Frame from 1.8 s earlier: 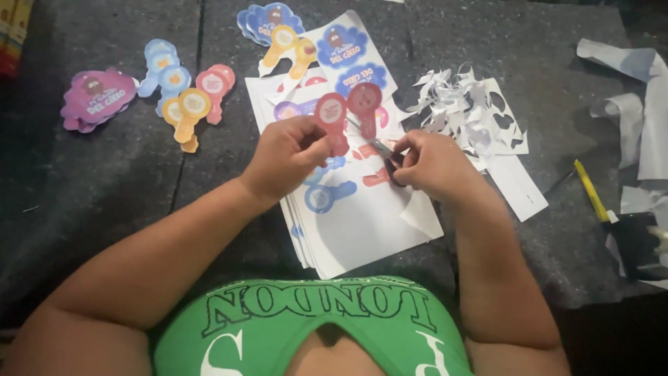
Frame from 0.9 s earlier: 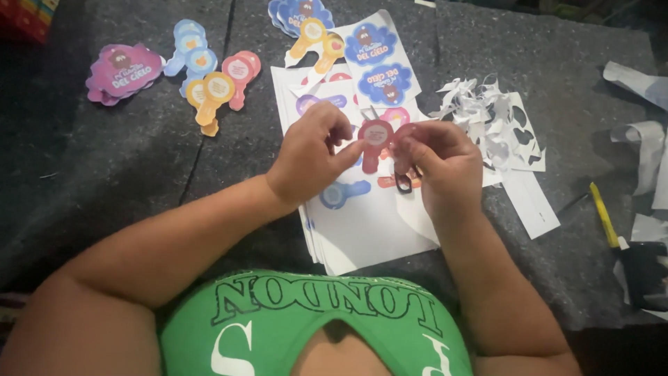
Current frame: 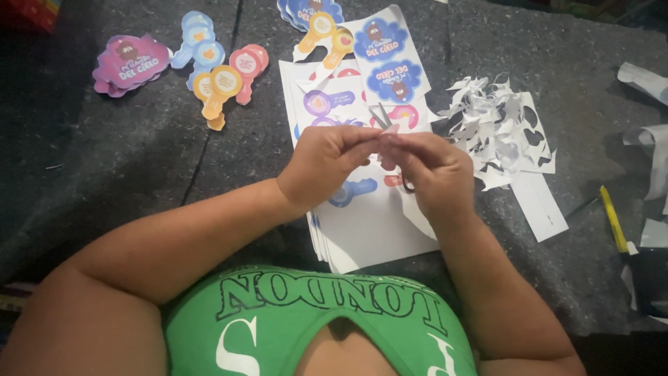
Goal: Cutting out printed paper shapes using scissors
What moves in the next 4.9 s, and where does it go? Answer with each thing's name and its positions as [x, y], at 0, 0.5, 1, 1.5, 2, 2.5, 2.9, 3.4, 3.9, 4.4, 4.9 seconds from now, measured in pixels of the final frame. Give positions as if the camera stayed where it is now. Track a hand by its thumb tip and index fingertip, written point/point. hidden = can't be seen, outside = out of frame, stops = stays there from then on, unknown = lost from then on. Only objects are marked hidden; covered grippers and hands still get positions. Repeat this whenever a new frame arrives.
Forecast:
black-handled scissors: [388, 127] [388, 127] [388, 127] [388, 127] [388, 127] [388, 127] [388, 127] [412, 160] [407, 180] [400, 204] [508, 156]
red paper key cutout: [388, 148] [390, 149] [386, 148] [387, 150] [387, 155] [383, 179] [263, 105] stops
sheet printed with colored keys: [365, 175] [365, 175] [365, 175] [365, 175] [365, 175] [365, 175] [365, 175] [365, 175] [377, 177] [385, 170] [388, 162]
pile of white paper scraps: [493, 125] [493, 125] [493, 125] [493, 125] [493, 125] [493, 125] [493, 125] [493, 125] [493, 125] [493, 125] [523, 124]
left hand: [372, 144]/[384, 133] [376, 144]/[387, 134] [383, 141]/[391, 130] [378, 158]/[386, 155] [383, 161]/[386, 164] [384, 178]/[383, 193] [250, 124]/[231, 103] [384, 195]/[361, 121] [407, 214]/[397, 148] [341, 143]/[351, 112] [351, 158]/[361, 135]
right hand: [387, 151]/[388, 142] [399, 145]/[399, 134] [392, 152]/[395, 140] [394, 150]/[399, 139] [390, 157]/[390, 152] [384, 170]/[386, 164] [419, 153]/[416, 145] [421, 179]/[425, 172] [471, 153]/[474, 127] [385, 208]/[370, 189] [506, 142]/[511, 126]

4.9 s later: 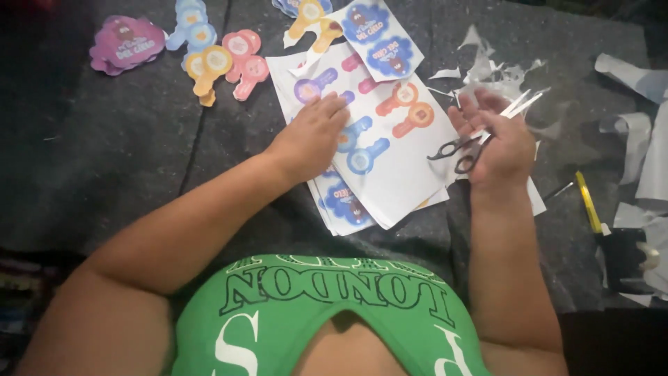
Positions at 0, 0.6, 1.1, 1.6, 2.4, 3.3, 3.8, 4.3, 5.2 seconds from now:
black-handled scissors: [486, 133] [336, 57] [314, 27] [342, 67] [406, 157] [367, 144] [348, 140] [334, 146] [329, 145]
paper piece with two yellow keys: [313, 25] [313, 25] [300, 20] [304, 25] [326, 66] [338, 83] [331, 81] [337, 84] [347, 93]
sheet printed with colored keys: [365, 127] [364, 133] [357, 134] [381, 127] stops
paper piece with two blue clouds: [379, 40] [347, 34] stops
pile of white paper scraps: [499, 99] [483, 99] stops
left hand: [337, 135]/[346, 113] [344, 135]/[351, 122] [342, 138]/[344, 125] [342, 142]/[343, 134] [330, 90]/[331, 90] [323, 90]/[340, 69] [310, 75]/[312, 76] [317, 82]/[317, 79] [329, 94]/[325, 91]
right hand: [481, 115]/[487, 100] [333, 81]/[329, 50] [304, 45]/[309, 9] [311, 43]/[324, 23] [381, 117]/[371, 137] [351, 145]/[347, 163] [369, 142]/[348, 146] [349, 175]/[331, 155] [336, 174]/[318, 149]

